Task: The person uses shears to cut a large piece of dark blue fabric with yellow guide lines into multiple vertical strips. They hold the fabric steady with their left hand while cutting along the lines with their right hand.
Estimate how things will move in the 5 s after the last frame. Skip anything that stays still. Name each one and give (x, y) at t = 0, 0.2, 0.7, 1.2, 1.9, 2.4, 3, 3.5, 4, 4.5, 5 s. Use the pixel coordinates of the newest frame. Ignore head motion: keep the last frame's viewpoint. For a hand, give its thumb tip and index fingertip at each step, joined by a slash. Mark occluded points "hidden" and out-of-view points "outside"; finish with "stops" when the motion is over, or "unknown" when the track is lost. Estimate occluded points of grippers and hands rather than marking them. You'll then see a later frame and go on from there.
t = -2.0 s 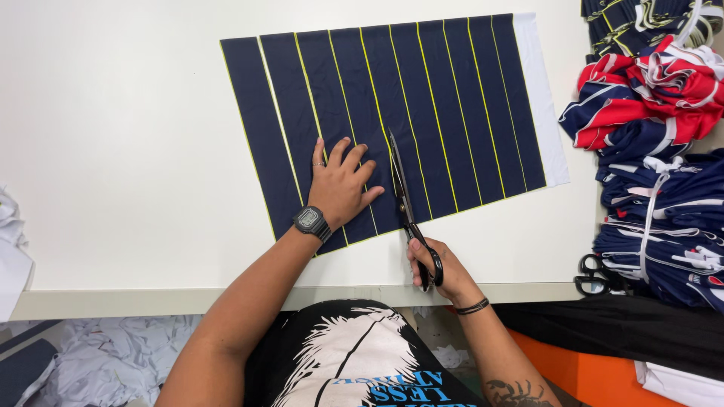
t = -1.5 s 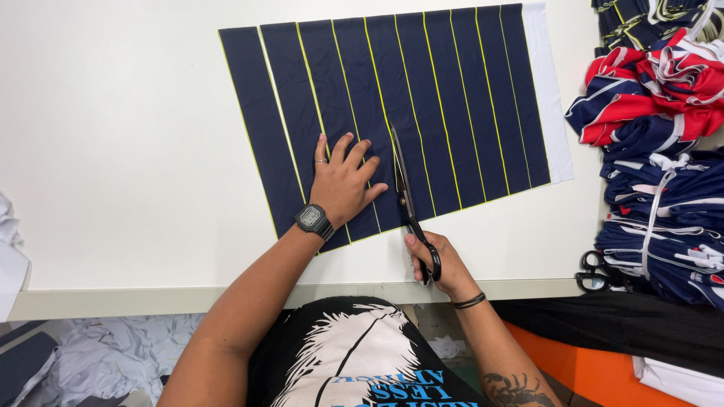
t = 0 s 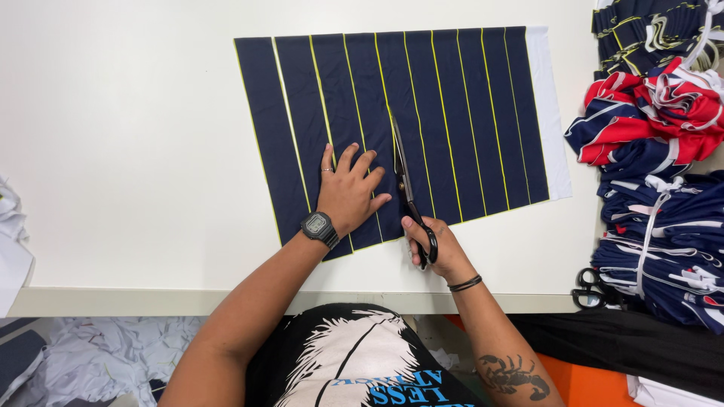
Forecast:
large black-handled fabric shears: (405, 190) (406, 193) (404, 176) (404, 166) (401, 158) (397, 137) (397, 120) (394, 119) (451, 301) (476, 332) (442, 292)
left hand: (387, 200)/(379, 174) (388, 160)/(378, 132) (377, 149)/(365, 118) (377, 150)/(366, 119) (378, 151)/(366, 119) (376, 150)/(364, 118) (378, 151)/(365, 119) (377, 152)/(365, 121) (402, 165)/(402, 136) unknown
right hand: (404, 218)/(410, 239) (413, 212)/(410, 237) (411, 194)/(407, 219) (412, 182)/(409, 209) (396, 178)/(407, 201) (402, 149)/(402, 178) (404, 132)/(401, 164) (399, 134)/(401, 161) (452, 336)/(442, 336) (478, 364)/(460, 368) (453, 327)/(443, 339)

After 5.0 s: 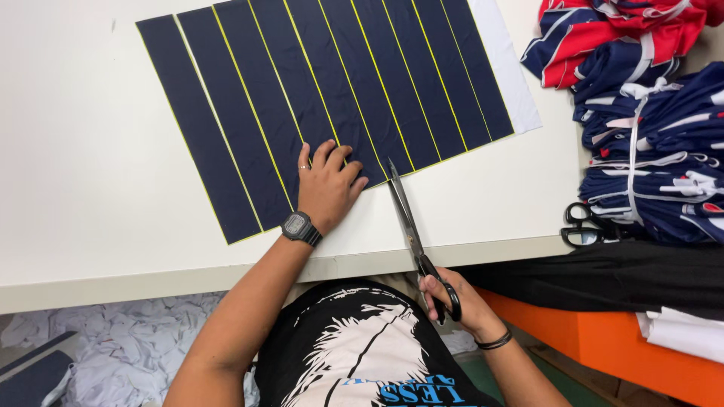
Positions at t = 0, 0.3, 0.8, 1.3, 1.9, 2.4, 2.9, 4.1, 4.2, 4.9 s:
large black-handled fabric shears: (416, 245) (412, 237) (410, 237) (409, 238) (405, 217) (405, 216) (402, 216) (397, 200) (398, 198) (389, 178)
left hand: (365, 181)/(360, 168) (363, 182)/(357, 169) (363, 182)/(357, 169) (364, 182)/(356, 169) (365, 183)/(357, 169) (365, 184)/(358, 170) (366, 184)/(358, 170) (368, 173)/(359, 158) (364, 158)/(354, 138) (357, 155)/(343, 128)
right hand: (428, 278)/(424, 293) (420, 265)/(418, 281) (416, 264)/(418, 282) (410, 267)/(420, 284) (411, 241)/(413, 261) (408, 241)/(412, 260) (404, 241)/(412, 262) (400, 219)/(405, 241) (402, 218)/(405, 241) (393, 196)/(396, 220)

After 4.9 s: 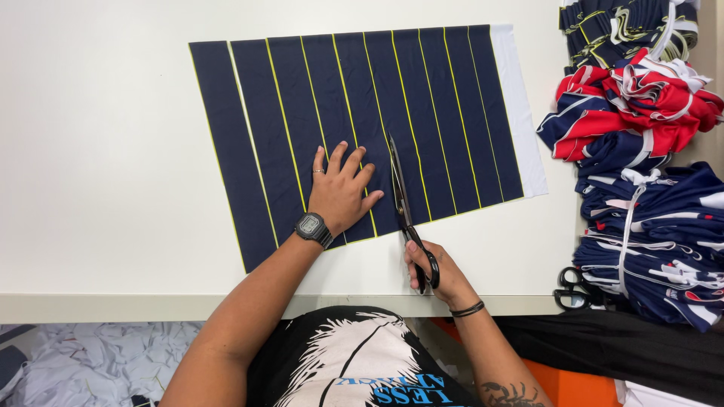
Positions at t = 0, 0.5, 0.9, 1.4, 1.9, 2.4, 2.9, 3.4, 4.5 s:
large black-handled fabric shears: (407, 220) (404, 219) (406, 200) (404, 192) (402, 196) (397, 175) (396, 173) (394, 155) (392, 150)
left hand: (380, 196)/(370, 168) (381, 196)/(371, 168) (382, 196)/(372, 168) (383, 195)/(373, 168) (382, 182)/(372, 154) (370, 145)/(361, 117) stops
right hand: (410, 239)/(408, 261) (403, 242)/(410, 263) (412, 218)/(408, 243) (409, 210)/(408, 234) (408, 210)/(405, 236) (402, 192)/(401, 217) (395, 192)/(402, 215) (401, 169)/(399, 197) (388, 163)/(396, 188)

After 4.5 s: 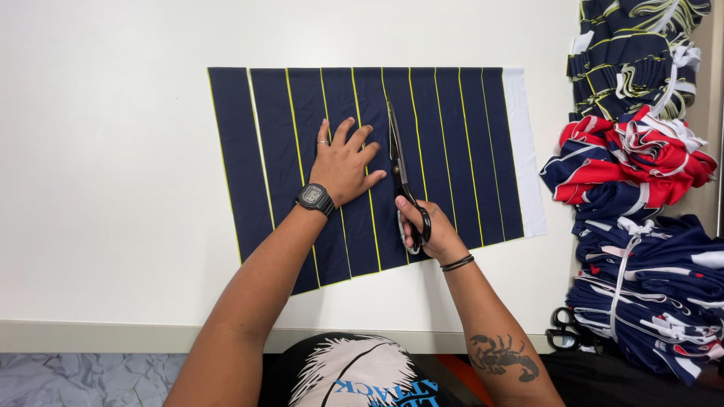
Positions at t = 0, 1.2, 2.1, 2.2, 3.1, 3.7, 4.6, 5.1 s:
large black-handled fabric shears: (403, 183) (397, 153) (397, 143) (394, 145) (464, 338) (426, 327) (431, 319) (426, 321)
left hand: (382, 176)/(373, 150) (377, 136)/(368, 106) (377, 136)/(368, 107) (377, 136)/(367, 107) (416, 184)/(412, 167) (394, 261)/(391, 246) stops
right hand: (398, 195)/(403, 219) (402, 169)/(398, 197) (397, 158)/(397, 186) (394, 160)/(398, 186) (452, 375)/(451, 382) (436, 362)/(426, 373) (436, 353)/(430, 367) (426, 353)/(428, 371)

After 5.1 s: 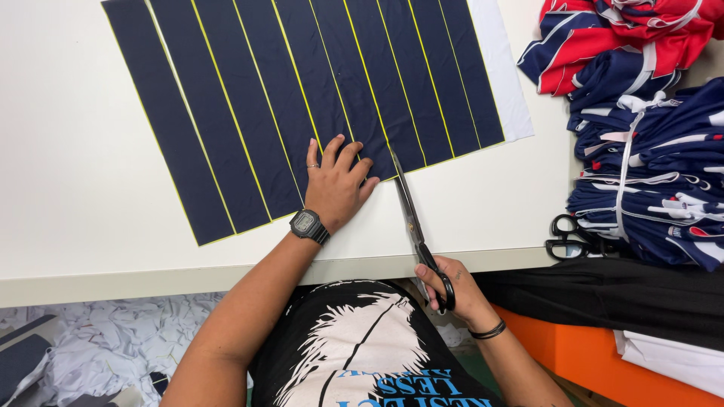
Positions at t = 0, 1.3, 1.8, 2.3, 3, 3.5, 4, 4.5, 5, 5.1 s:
large black-handled fabric shears: (416, 234) (412, 203) (406, 190) (405, 187) (399, 164) (392, 161) (393, 148) (391, 137) (385, 119) (386, 118)
left hand: (375, 181)/(368, 164) (376, 182)/(369, 165) (376, 182)/(369, 166) (376, 183)/(369, 167) (375, 182)/(368, 166) (363, 121)/(350, 95) (361, 120)/(346, 87) (362, 119)/(346, 86) unknown
right hand: (417, 264)/(425, 283) (416, 229)/(417, 251) (409, 216)/(412, 237) (408, 212)/(410, 233) (403, 187)/(407, 211) (402, 183)/(403, 209) (400, 171)/(401, 197) (399, 157)/(400, 185) (392, 136)/(394, 166) (391, 135)/(393, 165)

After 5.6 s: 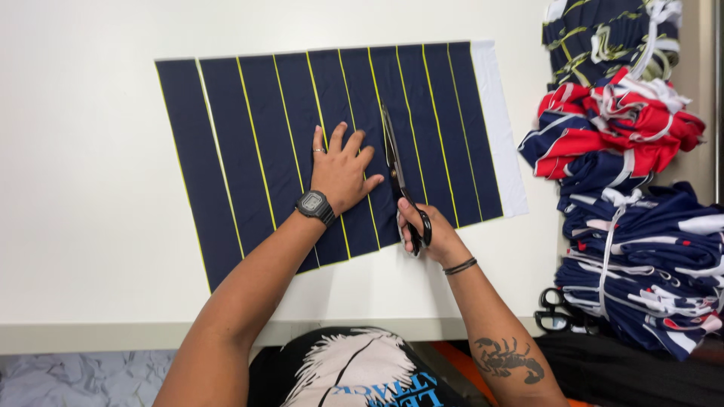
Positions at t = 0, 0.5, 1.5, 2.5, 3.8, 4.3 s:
large black-handled fabric shears: (397, 183) (396, 166) (393, 140) (390, 123) (444, 297) (448, 300)
left hand: (381, 176)/(371, 147) (376, 143)/(365, 105) (378, 141)/(366, 103) (378, 142)/(366, 105) (415, 242)/(412, 225) (413, 245)/(411, 226)
right hand: (402, 198)/(403, 223) (401, 176)/(399, 205) (398, 146)/(397, 178) (387, 134)/(394, 161) (454, 322)/(445, 339) (457, 323)/(450, 341)

